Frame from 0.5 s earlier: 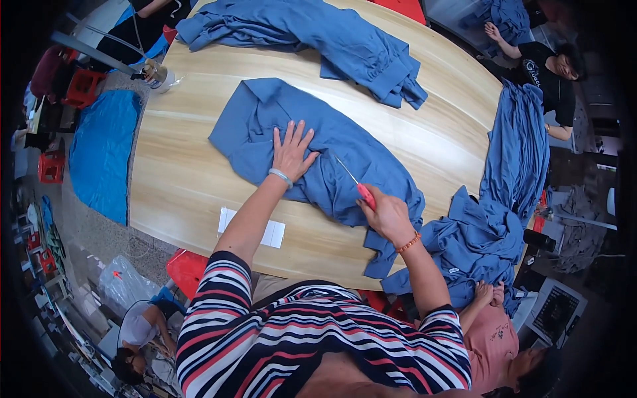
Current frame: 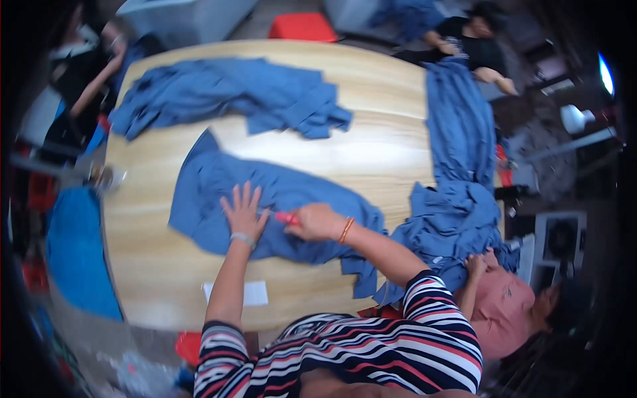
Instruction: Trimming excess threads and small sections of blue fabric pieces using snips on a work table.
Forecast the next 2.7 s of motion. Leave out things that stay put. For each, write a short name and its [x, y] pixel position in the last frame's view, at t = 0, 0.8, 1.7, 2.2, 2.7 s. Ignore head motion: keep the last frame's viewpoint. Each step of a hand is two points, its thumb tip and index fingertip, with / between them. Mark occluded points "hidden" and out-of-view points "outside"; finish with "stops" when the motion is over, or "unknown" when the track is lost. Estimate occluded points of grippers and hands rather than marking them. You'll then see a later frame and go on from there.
red-handled snips: [278, 216] [295, 229] [273, 230] [360, 210] [359, 171]
blue fabric garment: [276, 207] [280, 218] [271, 208] [271, 208] [282, 179]
left hand: [266, 210]/[257, 187] [191, 222]/[191, 222] [258, 229]/[251, 208] [230, 220]/[234, 178] [185, 164]/[191, 154]
right hand: [287, 229]/[295, 220] [305, 244]/[305, 230] [282, 244]/[292, 236] [351, 239]/[363, 204] [361, 202]/[367, 171]

